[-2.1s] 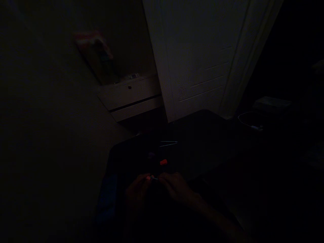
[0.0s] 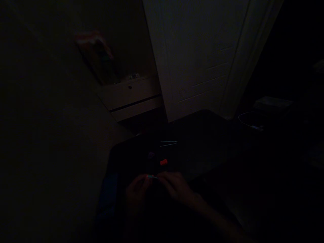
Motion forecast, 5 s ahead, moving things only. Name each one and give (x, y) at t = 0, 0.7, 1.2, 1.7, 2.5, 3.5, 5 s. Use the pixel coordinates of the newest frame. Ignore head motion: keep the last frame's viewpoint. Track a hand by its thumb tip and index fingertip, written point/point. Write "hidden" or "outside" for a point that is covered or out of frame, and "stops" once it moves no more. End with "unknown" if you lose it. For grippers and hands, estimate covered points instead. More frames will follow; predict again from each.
small orange and black device: (148, 177) (149, 176) (159, 180) stops
small thin screwdriver: (157, 178) (157, 176) (170, 172) (167, 180) (164, 178) stops
left hand: (150, 177)/(149, 177) (151, 178)/(149, 176) (162, 181)/(161, 177) (162, 182)/(161, 179) (158, 182)/(160, 180) stops
right hand: (159, 179)/(153, 180) (160, 177)/(155, 179) (172, 173)/(170, 177) (171, 182)/(166, 180) (171, 179)/(163, 178) (172, 179)/(160, 179) (171, 178)/(160, 178)

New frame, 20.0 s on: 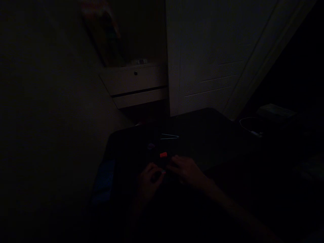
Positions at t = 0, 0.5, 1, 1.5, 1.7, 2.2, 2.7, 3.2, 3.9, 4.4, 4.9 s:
small thin screwdriver: (168, 171) (168, 171) (168, 170) (168, 171) (168, 170) (169, 170) (168, 170) (168, 170) (169, 167) (170, 161) (167, 167)
right hand: (174, 171)/(166, 168) (177, 172)/(167, 169) (177, 172)/(167, 169) (176, 172)/(166, 171) (176, 172)/(166, 170) (180, 170)/(169, 168) (178, 171)/(167, 169) (176, 171)/(166, 169) (176, 168)/(168, 166) (166, 166)/(163, 162) (165, 171)/(163, 169)

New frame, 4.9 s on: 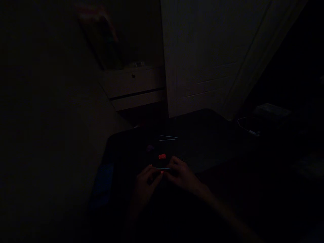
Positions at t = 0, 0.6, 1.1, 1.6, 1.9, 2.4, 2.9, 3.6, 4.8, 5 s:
right hand: (164, 173)/(162, 171) (169, 173)/(166, 172) (168, 173)/(166, 173) (169, 172)/(167, 173) (168, 172)/(166, 173) (169, 171)/(167, 172) (169, 173)/(166, 173) (168, 173)/(165, 172) (169, 175)/(165, 174) (170, 175)/(167, 174)

